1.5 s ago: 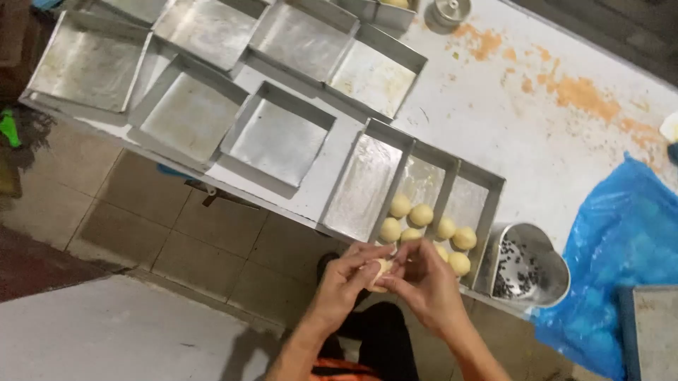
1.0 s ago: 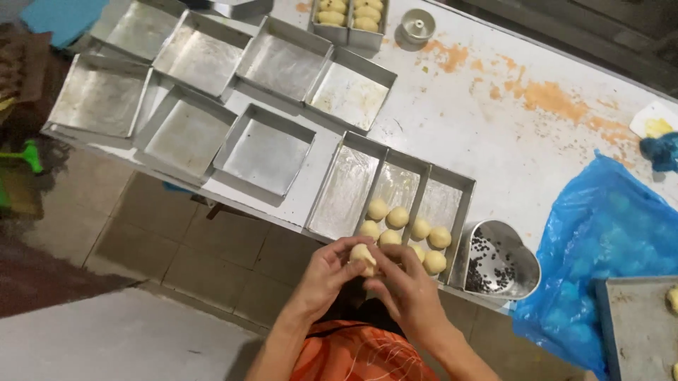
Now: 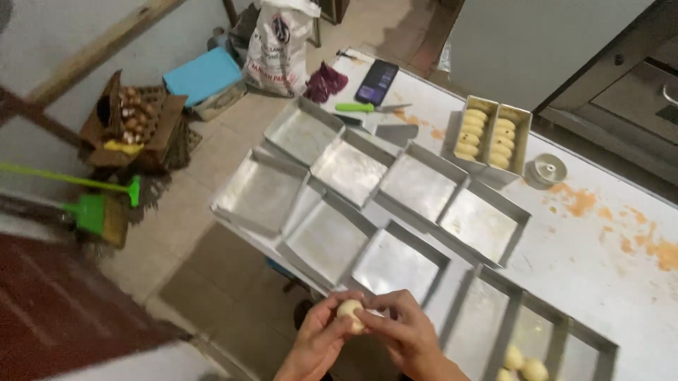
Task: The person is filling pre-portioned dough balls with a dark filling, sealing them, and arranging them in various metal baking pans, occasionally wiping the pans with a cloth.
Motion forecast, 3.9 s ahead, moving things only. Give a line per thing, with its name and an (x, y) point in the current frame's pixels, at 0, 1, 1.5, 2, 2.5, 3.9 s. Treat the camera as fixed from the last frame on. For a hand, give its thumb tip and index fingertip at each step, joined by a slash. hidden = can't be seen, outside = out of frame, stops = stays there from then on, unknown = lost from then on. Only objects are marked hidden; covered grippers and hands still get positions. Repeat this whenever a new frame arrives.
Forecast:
pale yellow dough ball: (351, 314) (291, 205) (309, 180) (306, 175) (292, 155) (283, 189)
left hand: (352, 316)/(359, 298) (293, 215)/(310, 210) (301, 192)/(314, 193) (320, 195)/(323, 191) (308, 179)/(312, 164) (293, 198)/(296, 193)
right hand: (372, 321)/(359, 313) (302, 212)/(301, 214) (315, 192)/(314, 179) (321, 187)/(316, 183) (310, 163)/(299, 163) (312, 165)/(305, 151)

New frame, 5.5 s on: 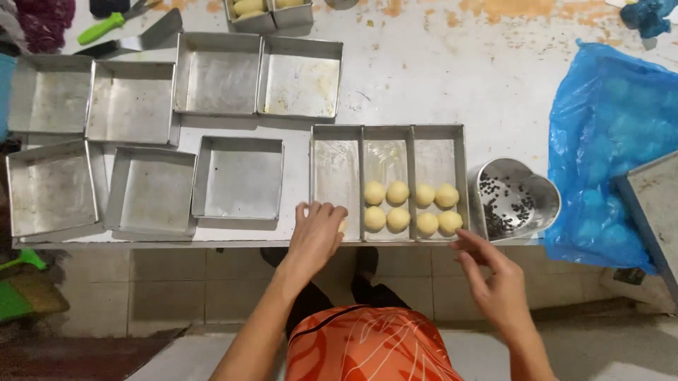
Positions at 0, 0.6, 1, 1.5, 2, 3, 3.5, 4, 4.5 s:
pale yellow dough ball: (341, 224) (326, 228) (326, 228) (326, 228) (326, 228) (326, 228) hidden hidden hidden
pale yellow dough ball: hidden outside outside outside (567, 192) (188, 316) outside outside outside
right hand: (462, 255)/(456, 231) (634, 252)/(645, 245) outside outside (550, 189)/(542, 166) (244, 285)/(239, 276) (52, 362)/(67, 356) outside outside

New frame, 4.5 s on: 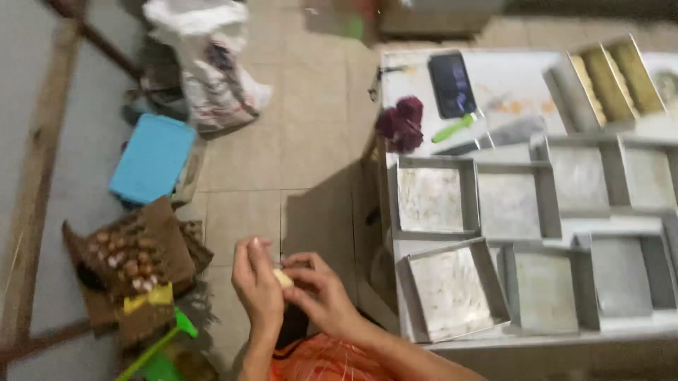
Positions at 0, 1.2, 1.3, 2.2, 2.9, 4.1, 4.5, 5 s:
pale yellow dough ball: (282, 278) outside outside outside outside outside outside outside
left hand: (253, 244)/(269, 249) outside outside outside outside outside outside outside
right hand: (285, 290)/(276, 278) outside outside outside outside (410, 23)/(421, 14) (426, 9)/outside outside

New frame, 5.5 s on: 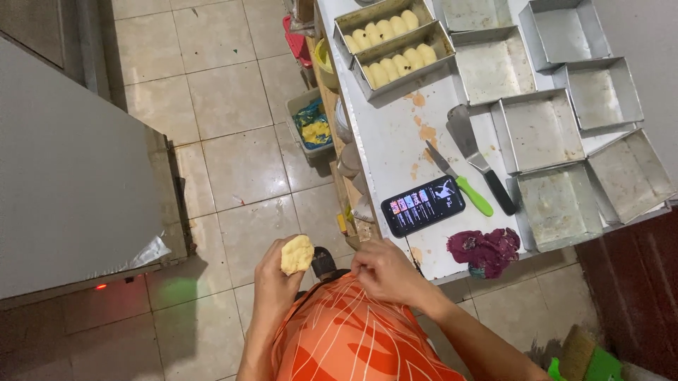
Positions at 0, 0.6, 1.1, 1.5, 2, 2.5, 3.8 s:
pale yellow dough ball: (297, 255) (296, 257) (295, 255) (299, 253) (301, 255) (304, 255) (413, 375)
left hand: (300, 266)/(304, 240) (302, 265)/(303, 243) (301, 264)/(302, 241) (307, 262)/(306, 238) (307, 263)/(307, 240) (309, 262)/(309, 241) outside/(428, 375)
right hand: (366, 268)/(356, 277) (353, 267)/(377, 280) (395, 246)/(411, 264) (401, 248)/(414, 264) (402, 248)/(413, 264) (404, 250)/(417, 265) (421, 371)/(412, 365)

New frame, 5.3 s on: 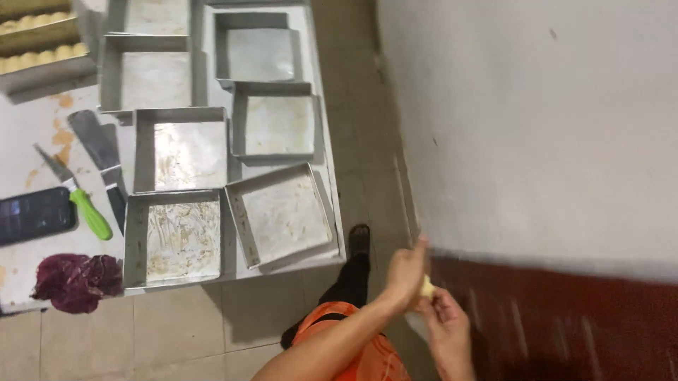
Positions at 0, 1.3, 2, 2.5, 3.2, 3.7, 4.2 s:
pale yellow dough ball: (427, 287) outside outside outside outside outside outside
left hand: (424, 236)/(425, 272) outside outside outside outside outside outside
right hand: (422, 301)/(421, 295) outside outside outside outside outside outside

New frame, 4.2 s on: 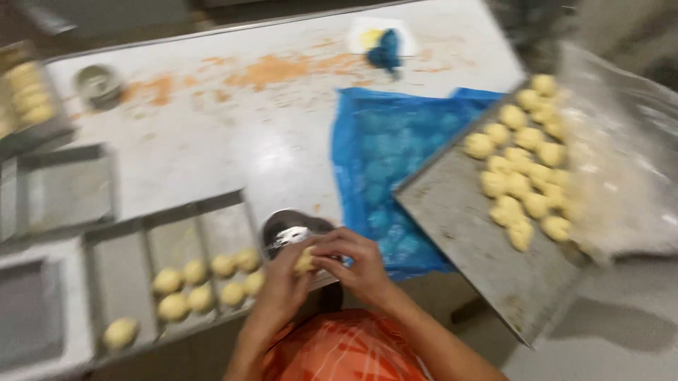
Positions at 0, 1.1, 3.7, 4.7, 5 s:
pale yellow dough ball: (306, 259) (165, 314) hidden (134, 332) (134, 332)
pale yellow dough ball: (556, 228) hidden (542, 263) (241, 296) (204, 314)
left hand: (312, 269)/(318, 238) (150, 326)/(153, 293) unknown
right hand: (314, 258)/(312, 251) (172, 313)/(173, 305) (543, 262)/(532, 261) (260, 304)/(255, 285) (238, 302)/(236, 293)

